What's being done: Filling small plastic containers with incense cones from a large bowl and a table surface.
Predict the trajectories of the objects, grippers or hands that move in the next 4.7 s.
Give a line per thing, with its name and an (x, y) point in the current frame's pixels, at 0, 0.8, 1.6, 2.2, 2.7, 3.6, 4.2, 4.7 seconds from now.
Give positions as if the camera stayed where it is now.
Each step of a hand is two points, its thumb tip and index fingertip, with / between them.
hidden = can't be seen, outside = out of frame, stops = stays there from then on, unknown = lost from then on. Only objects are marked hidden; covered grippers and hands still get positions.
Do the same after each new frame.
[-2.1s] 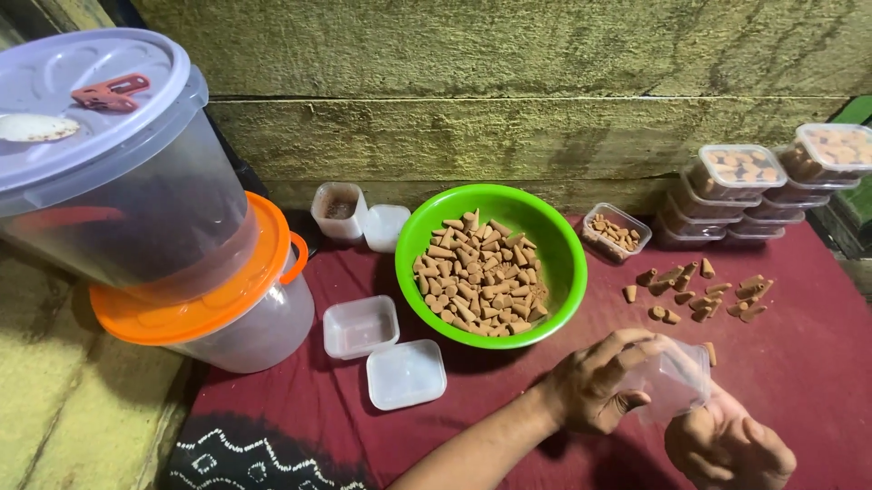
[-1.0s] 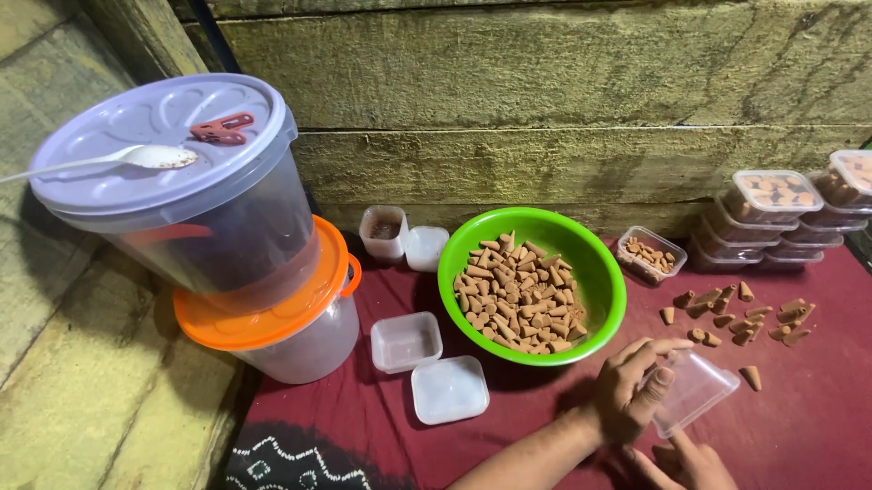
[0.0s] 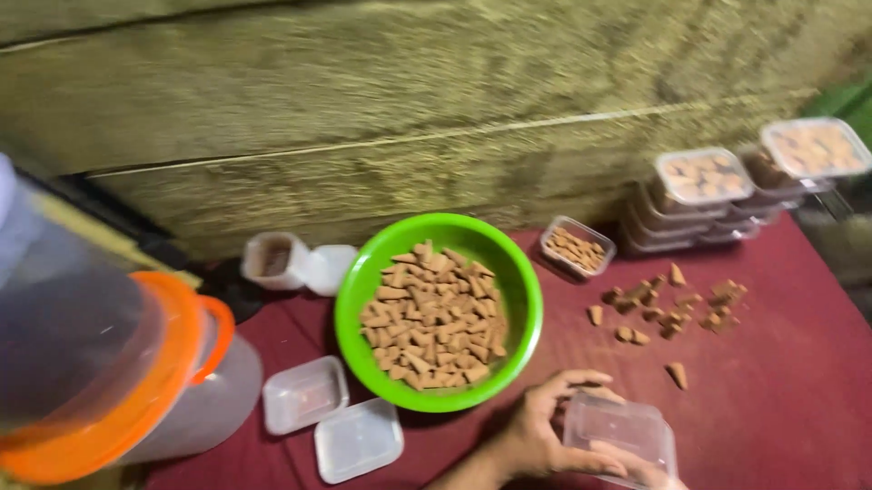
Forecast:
empty clear rectangular plastic container: (620, 438) (606, 398) (595, 416) (593, 426) (599, 443) (581, 364) (608, 323) (615, 322)
left hand: (614, 471)/(608, 381) (584, 411)/(576, 350) (563, 374)/(595, 352) (581, 399)/(605, 367) (585, 411)/(610, 376) (571, 387)/(572, 343) (594, 390)/(588, 363) (618, 445)/(610, 407)
right hand: outside/(607, 459) (743, 481)/(677, 445) (668, 417)/(622, 392) (608, 459)/(585, 407) outside/(555, 454) (590, 385)/(577, 378) (611, 358)/(606, 343) (615, 366)/(635, 374)

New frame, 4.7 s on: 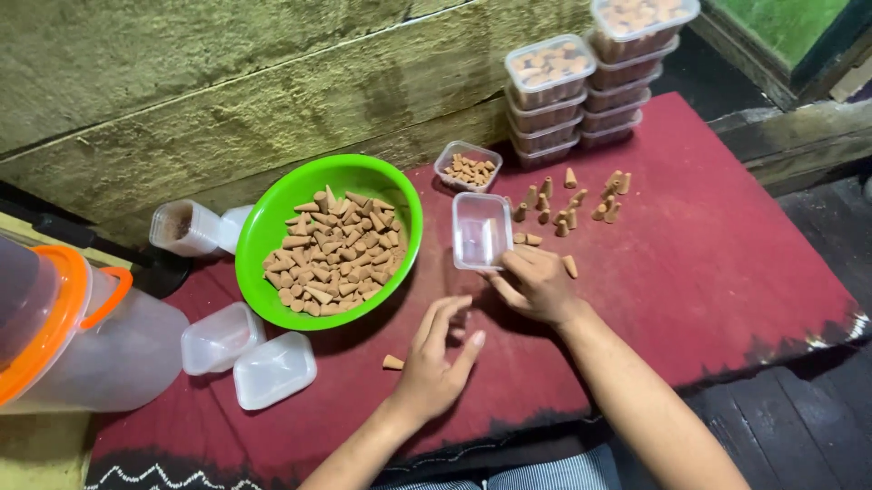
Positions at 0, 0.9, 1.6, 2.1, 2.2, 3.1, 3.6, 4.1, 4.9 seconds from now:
empty clear rectangular plastic container: (481, 230) (472, 237) (446, 285) (448, 288) (445, 287) (413, 297) (416, 314) (414, 304) (422, 291)
left hand: (478, 336)/(473, 304) (356, 473)/(351, 439) (399, 389)/(391, 350) (414, 281)/(431, 245) (405, 279)/(429, 244) (370, 285)/(394, 255) (395, 291)/(440, 309) (369, 294)/(391, 264) (390, 280)/(404, 255)
right hand: (485, 270)/(505, 276) (480, 276)/(495, 276) (468, 324)/(461, 318) (458, 324)/(446, 310) (456, 325)/(446, 309) (443, 325)/(420, 298) (437, 341)/(409, 317) (459, 315)/(467, 321) (441, 310)/(427, 295)

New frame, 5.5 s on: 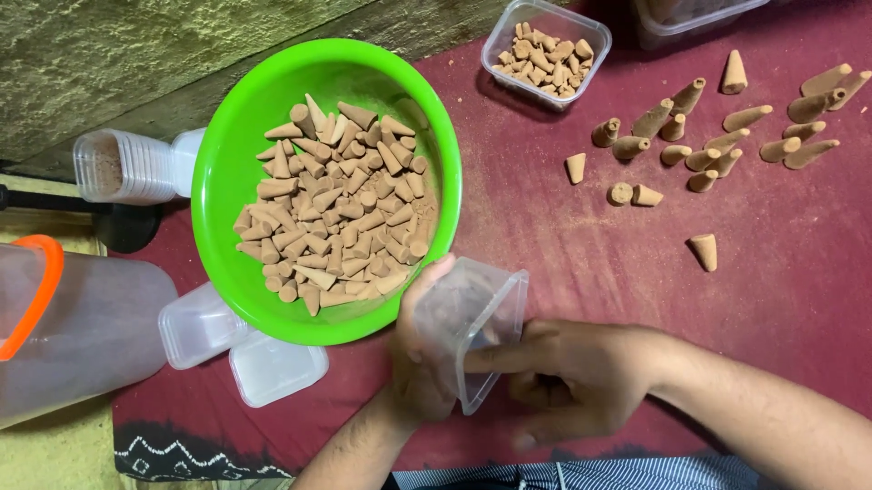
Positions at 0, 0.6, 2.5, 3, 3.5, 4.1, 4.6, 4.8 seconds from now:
empty clear rectangular plastic container: (471, 331) (478, 322) (486, 350) (493, 334) (497, 336) (475, 350) (505, 340) (502, 339)
left hand: (460, 337)/(433, 258) (421, 321)/(457, 246) (465, 270)/(493, 276) (422, 300)/(519, 326) (495, 388)/(477, 299) (426, 385)/(440, 309) (484, 380)/(471, 280) (481, 373)/(469, 276)
right hand: (519, 441)/(447, 369) (514, 316)/(469, 319) (588, 279)/(618, 308) (499, 303)/(522, 242) (567, 338)/(483, 325) (530, 312)/(494, 316) (533, 276)/(492, 301) (533, 267)/(510, 286)

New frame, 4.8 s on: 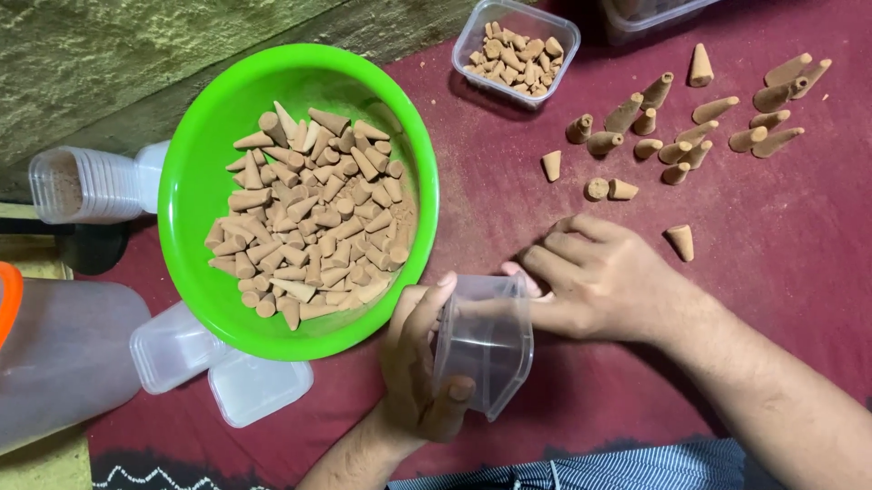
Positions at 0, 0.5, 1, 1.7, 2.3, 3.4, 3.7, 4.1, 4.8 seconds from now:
empty clear rectangular plastic container: (484, 343) (483, 333) (489, 346) (466, 340) (473, 338) (470, 333) (470, 325) (466, 309) (475, 313)
left hand: (463, 380)/(447, 281) (467, 369)/(443, 271) (469, 385)/(453, 276) (405, 347)/(454, 257) (411, 339)/(461, 261) (401, 319)/(460, 252) (407, 307)/(460, 248) (421, 319)/(445, 236) (443, 352)/(436, 250)
right hand: (512, 267)/(489, 288) (524, 229)/(468, 263) (542, 228)/(468, 279) (529, 238)/(505, 256) (599, 233)/(667, 300) (575, 263)/(603, 288) (512, 341)/(504, 307) (487, 417)/(448, 298) (469, 442)/(443, 325)

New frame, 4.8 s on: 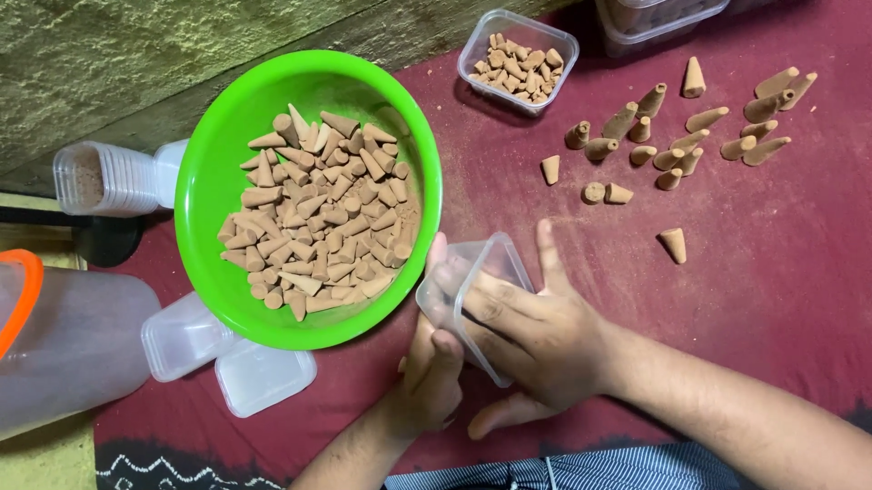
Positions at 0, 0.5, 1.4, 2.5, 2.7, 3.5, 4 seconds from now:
empty clear rectangular plastic container: (474, 305) (473, 319) (464, 317) (468, 322) (457, 324) (461, 303) (479, 303)
left hand: (443, 338)/(437, 246) (434, 351)/(435, 245) (423, 338)/(439, 240) (459, 356)/(439, 257) (435, 350)/(430, 255) (449, 341)/(418, 252) (497, 362)/(426, 274)
right hand: (467, 428)/(443, 318) (493, 370)/(498, 376) (514, 359)/(486, 358) (485, 327)/(442, 304) (492, 340)/(460, 325) (476, 383)/(478, 334) (509, 366)/(511, 299)

